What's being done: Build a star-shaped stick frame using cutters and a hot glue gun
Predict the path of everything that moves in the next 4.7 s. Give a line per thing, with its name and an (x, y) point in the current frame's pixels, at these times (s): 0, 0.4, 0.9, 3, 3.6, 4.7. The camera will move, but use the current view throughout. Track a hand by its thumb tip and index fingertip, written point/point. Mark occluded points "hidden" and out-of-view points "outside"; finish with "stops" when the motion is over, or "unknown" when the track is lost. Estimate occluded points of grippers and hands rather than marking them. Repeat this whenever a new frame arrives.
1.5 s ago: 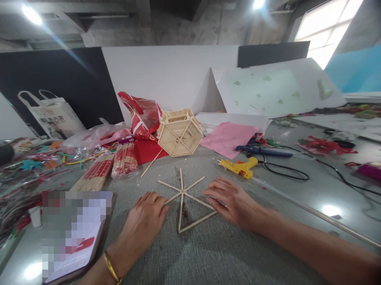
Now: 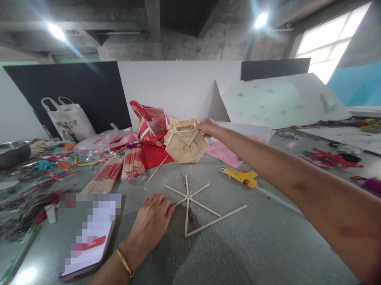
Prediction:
wooden stick pavilion model: (186, 142) (187, 141) (188, 140) (190, 140) (188, 135) (191, 135)
left hand: (172, 206)/(173, 208) (170, 206)/(171, 207) (166, 200)/(169, 199) (175, 164)/(177, 161) (171, 159)/(173, 158) (177, 159)/(178, 158)
right hand: (196, 131)/(199, 132) (198, 135)/(202, 137) (201, 141)/(206, 144) (212, 163)/(214, 162) (208, 162)/(212, 163) (211, 162)/(215, 164)

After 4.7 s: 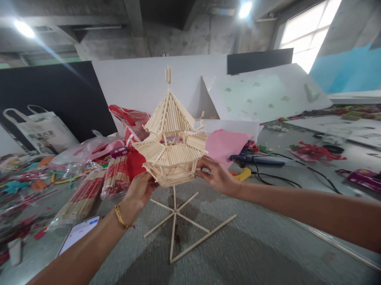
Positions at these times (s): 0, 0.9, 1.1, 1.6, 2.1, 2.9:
wooden stick pavilion model: (171, 143) (170, 143) (170, 143) (168, 142) (170, 134) (157, 122)
left hand: (158, 172)/(160, 170) (158, 173)/(159, 171) (157, 174)/(158, 172) (156, 173)/(158, 170) (151, 170)/(153, 165) (145, 165)/(143, 161)
right hand: (195, 172)/(199, 174) (196, 172)/(201, 174) (196, 173)/(201, 174) (196, 173)/(200, 174) (195, 169)/(200, 167) (204, 150)/(209, 142)

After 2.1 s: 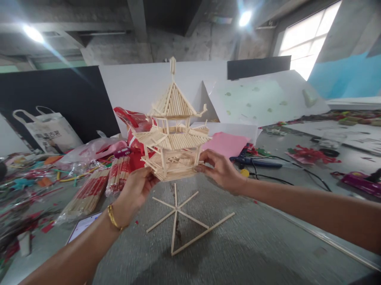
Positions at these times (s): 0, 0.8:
wooden stick pavilion model: (173, 135) (162, 124)
left hand: (155, 168)/(157, 164) (150, 163)/(148, 159)
right hand: (196, 168)/(201, 166) (204, 149)/(209, 143)

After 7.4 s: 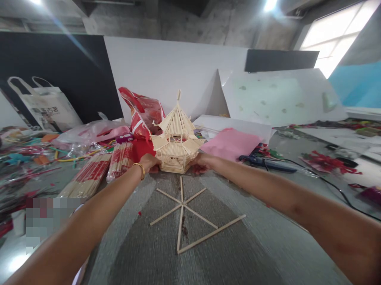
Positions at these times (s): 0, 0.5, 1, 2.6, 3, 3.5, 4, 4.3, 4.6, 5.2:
left hand: (164, 160)/(161, 160) (158, 179)/(156, 182) (168, 258)/(167, 264) (164, 275)/(171, 275) (168, 262)/(171, 271) (171, 255)/(174, 265) (172, 253)/(174, 263) stops

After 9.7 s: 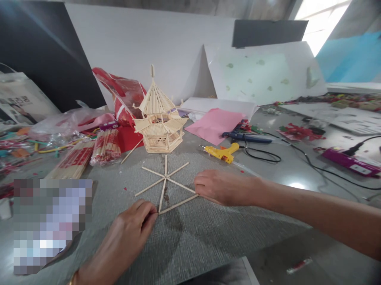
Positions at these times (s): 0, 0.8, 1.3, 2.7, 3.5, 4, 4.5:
single wooden stick: (191, 198) (191, 195) (209, 199) (171, 171) (160, 167) (162, 164) (148, 150)
dark blue cutters: (244, 137) (244, 137) (244, 137) (244, 137) (242, 125) (233, 126) (206, 127)
left hand: (154, 213)/(155, 221) (154, 193)/(156, 189) (195, 196)/(195, 200) (170, 176)/(165, 181) (156, 173)/(153, 178) (156, 175)/(155, 175) (149, 155)/(147, 159)
right hand: (201, 193)/(205, 197) (208, 196)/(207, 201) (210, 200)/(205, 202) (258, 133)/(257, 133) (251, 119)/(248, 117) unknown

